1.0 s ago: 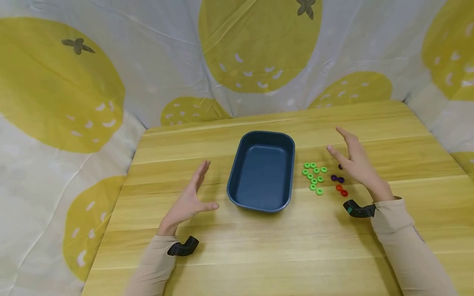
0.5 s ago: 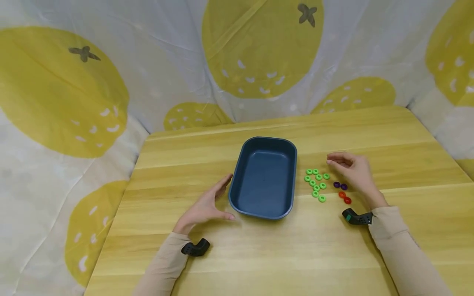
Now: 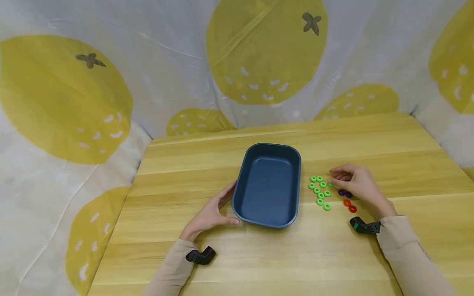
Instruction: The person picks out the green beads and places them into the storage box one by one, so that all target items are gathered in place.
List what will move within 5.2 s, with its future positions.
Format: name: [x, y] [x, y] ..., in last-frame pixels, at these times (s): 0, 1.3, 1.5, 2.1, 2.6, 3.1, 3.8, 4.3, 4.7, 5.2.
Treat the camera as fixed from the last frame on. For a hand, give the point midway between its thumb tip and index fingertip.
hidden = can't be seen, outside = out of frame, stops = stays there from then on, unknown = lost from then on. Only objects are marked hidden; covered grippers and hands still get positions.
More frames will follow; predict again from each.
green ring bead: [330, 184] [332, 184] [332, 184] [338, 171] [322, 151] [261, 152] [253, 173] stops
right hand: [325, 178] [326, 185] [326, 184] [334, 171] [316, 150] [257, 151] [247, 172] [244, 175] [245, 170] [308, 141]

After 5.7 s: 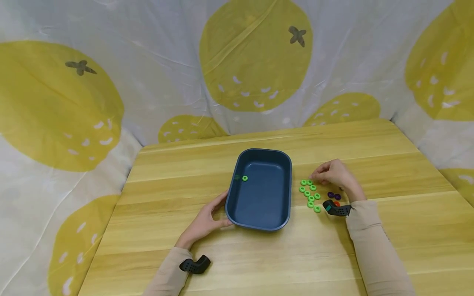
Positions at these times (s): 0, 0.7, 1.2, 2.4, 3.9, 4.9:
green ring bead: [310, 182] [310, 183] [309, 182] [299, 162] [250, 198] [249, 196]
right hand: [307, 178] [306, 181] [305, 182] [295, 160] [243, 197] [298, 163]

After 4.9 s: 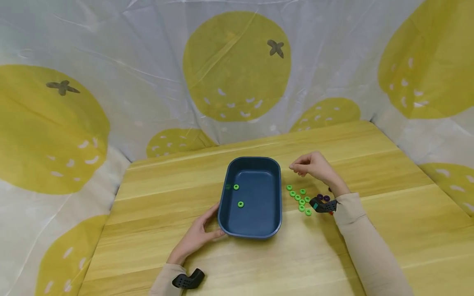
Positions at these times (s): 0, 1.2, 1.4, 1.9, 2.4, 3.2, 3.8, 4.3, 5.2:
green ring bead: [289, 187] [289, 188] [289, 189] [290, 188] [289, 187] [288, 178] [278, 161] [242, 165] [241, 187]
right hand: [286, 168] [286, 188] [285, 188] [286, 187] [286, 187] [286, 177] [276, 160] [240, 165] [236, 187]

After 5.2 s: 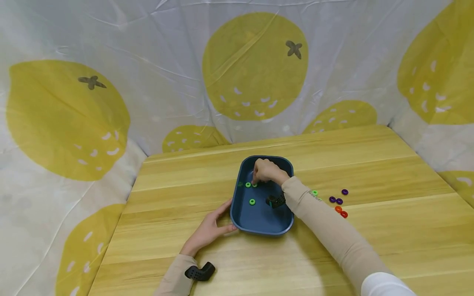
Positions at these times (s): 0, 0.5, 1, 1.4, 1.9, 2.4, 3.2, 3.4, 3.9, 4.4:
green ring bead: [315, 192] [315, 192] [315, 192] [315, 192] [315, 192] [314, 191] [313, 191] [313, 189] [301, 171] [256, 168]
right hand: [248, 184] [249, 185] [255, 166] [301, 171] [310, 190] [311, 190] [311, 189] [311, 187] [299, 171] [254, 169]

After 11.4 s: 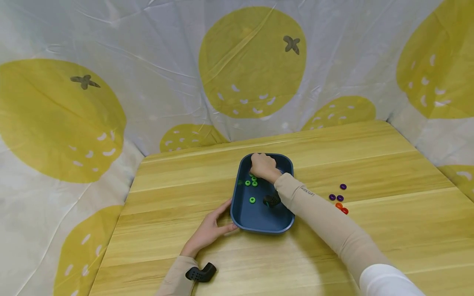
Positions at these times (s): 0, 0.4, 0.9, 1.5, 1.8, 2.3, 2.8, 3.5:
right hand: [247, 171] [250, 162] [303, 160] [317, 196] [316, 206] [317, 204] [318, 213] [320, 202]

